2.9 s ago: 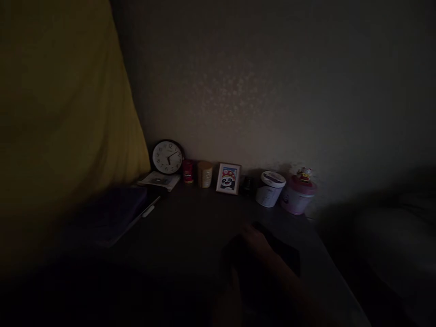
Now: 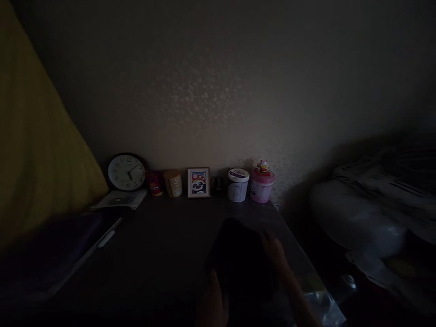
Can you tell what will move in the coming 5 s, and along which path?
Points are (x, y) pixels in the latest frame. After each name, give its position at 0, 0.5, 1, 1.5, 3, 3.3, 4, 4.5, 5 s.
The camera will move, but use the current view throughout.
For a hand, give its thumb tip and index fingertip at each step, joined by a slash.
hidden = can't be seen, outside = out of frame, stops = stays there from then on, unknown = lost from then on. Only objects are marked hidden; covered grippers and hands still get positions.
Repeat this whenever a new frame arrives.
left hand: (224, 295)/(217, 278) (224, 289)/(216, 270) (230, 288)/(220, 275) unknown
right hand: (261, 234)/(258, 231) (260, 259)/(260, 253) (221, 241)/(222, 232) (213, 246)/(214, 239) (225, 221)/(222, 222) (222, 240)/(218, 241) (265, 250)/(260, 249) (259, 241)/(256, 244) (241, 226)/(239, 225)

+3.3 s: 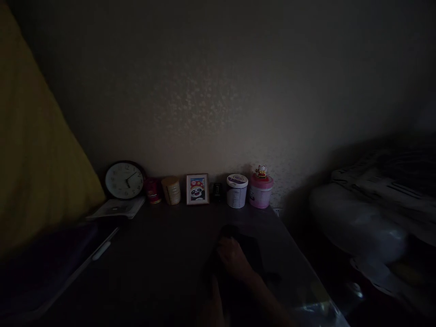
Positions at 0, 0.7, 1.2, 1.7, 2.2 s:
left hand: (226, 305)/(217, 292) (223, 303)/(212, 276) (224, 302)/(211, 275) (227, 300)/(217, 285) (226, 300)/(218, 287)
right hand: (222, 248)/(218, 250) (266, 258)/(261, 257) (259, 249)/(256, 252) (241, 233)/(239, 232) (220, 239)/(220, 237)

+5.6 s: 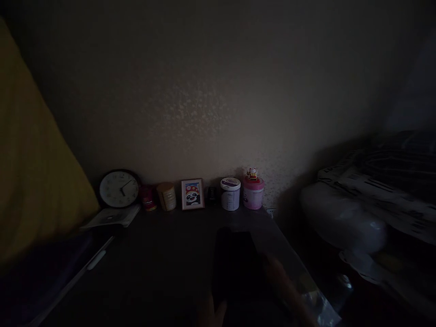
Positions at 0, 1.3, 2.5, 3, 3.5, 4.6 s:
left hand: (219, 300)/(215, 289) (225, 295)/(218, 284) (217, 291)/(224, 274) (214, 297)/(224, 272) (213, 305)/(225, 271) unknown
right hand: (257, 250)/(255, 246) (216, 249)/(214, 252) (222, 232)/(219, 229) (239, 232)/(235, 228) (254, 256)/(253, 252) (215, 260)/(213, 251)

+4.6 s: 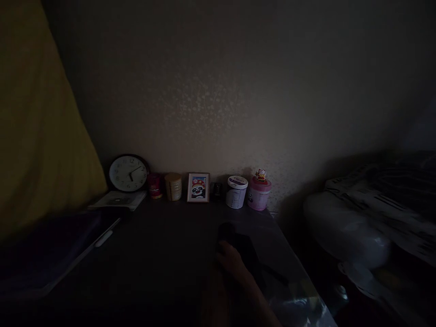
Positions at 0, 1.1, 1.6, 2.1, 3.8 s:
right hand: (218, 254)/(216, 245) (222, 245)/(216, 244) (227, 228)/(223, 226) (243, 231)/(238, 226) (219, 248)/(218, 242)

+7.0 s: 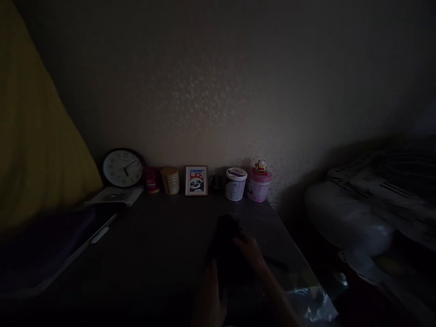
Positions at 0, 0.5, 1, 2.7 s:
right hand: (235, 238)/(234, 231) (219, 241)/(219, 233) (216, 247)/(211, 244) unknown

